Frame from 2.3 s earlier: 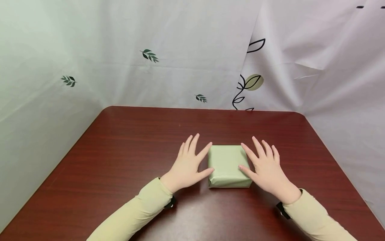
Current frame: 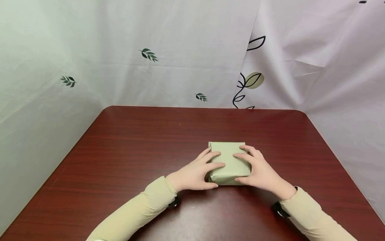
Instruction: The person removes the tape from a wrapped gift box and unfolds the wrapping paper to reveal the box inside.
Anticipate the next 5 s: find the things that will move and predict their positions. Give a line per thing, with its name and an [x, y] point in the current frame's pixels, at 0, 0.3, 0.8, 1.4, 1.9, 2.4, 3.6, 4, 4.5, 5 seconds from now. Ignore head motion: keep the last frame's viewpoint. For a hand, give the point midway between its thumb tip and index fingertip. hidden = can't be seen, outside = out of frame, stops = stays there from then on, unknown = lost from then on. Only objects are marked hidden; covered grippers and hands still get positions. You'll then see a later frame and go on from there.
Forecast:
gift box wrapped in light green paper: [229, 163] [230, 159] [232, 156] [232, 156] [232, 147] [227, 147] [223, 153] stops
left hand: [219, 177] [217, 175] [214, 164] [210, 158] [205, 145] [203, 138] [199, 139] [199, 141] [199, 141] [204, 135]
right hand: [233, 169] [236, 164] [239, 157] [251, 161] [251, 153] [247, 140] [244, 141] [241, 144] stops

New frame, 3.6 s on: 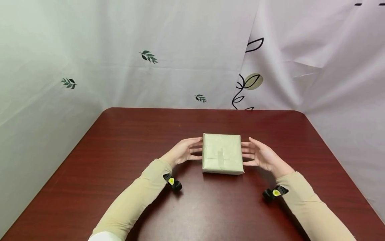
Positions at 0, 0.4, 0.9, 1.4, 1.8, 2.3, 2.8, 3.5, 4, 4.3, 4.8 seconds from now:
left hand: [199, 140] [199, 142] [198, 141] [204, 135] [222, 143] [231, 153] [228, 158] [227, 160] [229, 159] stops
right hand: [244, 141] [240, 144] [239, 147] [241, 146] [239, 149] [237, 152] [236, 153] [236, 152] [238, 153] stops

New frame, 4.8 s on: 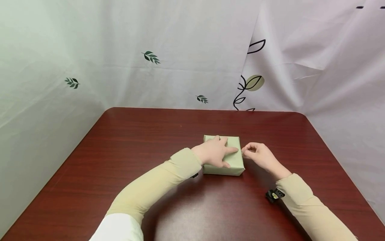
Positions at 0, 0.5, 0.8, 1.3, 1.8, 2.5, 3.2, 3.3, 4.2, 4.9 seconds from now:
left hand: [232, 160] [241, 161] [242, 162] [241, 163] [242, 164] [242, 164] [231, 154] [223, 153] [214, 159] [222, 164]
right hand: [242, 154] [247, 154] [251, 156] [258, 162] [258, 163] [252, 149] [240, 152] [239, 152] [237, 140] [223, 128]

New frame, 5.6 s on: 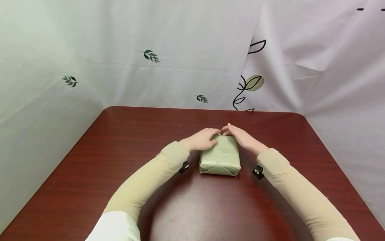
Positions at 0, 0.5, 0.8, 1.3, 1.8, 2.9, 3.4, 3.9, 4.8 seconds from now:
right hand: [223, 127] [228, 128] [222, 146] [219, 155] [220, 152] [220, 152] [220, 153] [223, 150] [223, 151]

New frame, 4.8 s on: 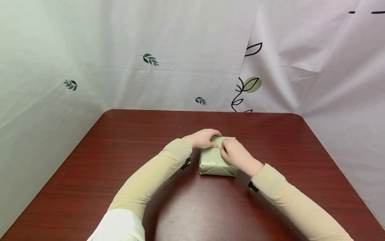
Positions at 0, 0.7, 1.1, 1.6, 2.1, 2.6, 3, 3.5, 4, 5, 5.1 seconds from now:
right hand: [222, 151] [233, 150] [237, 148] [240, 149] [241, 151] [243, 148] [240, 148] [224, 166] [225, 166] [239, 147] [238, 147]

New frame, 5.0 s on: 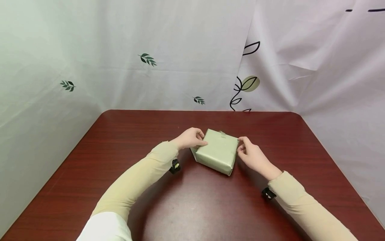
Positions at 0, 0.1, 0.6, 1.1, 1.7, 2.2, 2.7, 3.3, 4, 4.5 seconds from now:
right hand: [237, 147] [237, 146] [232, 150] [233, 150] [234, 150] [237, 148] [238, 149] [240, 153] [250, 158] [258, 161]

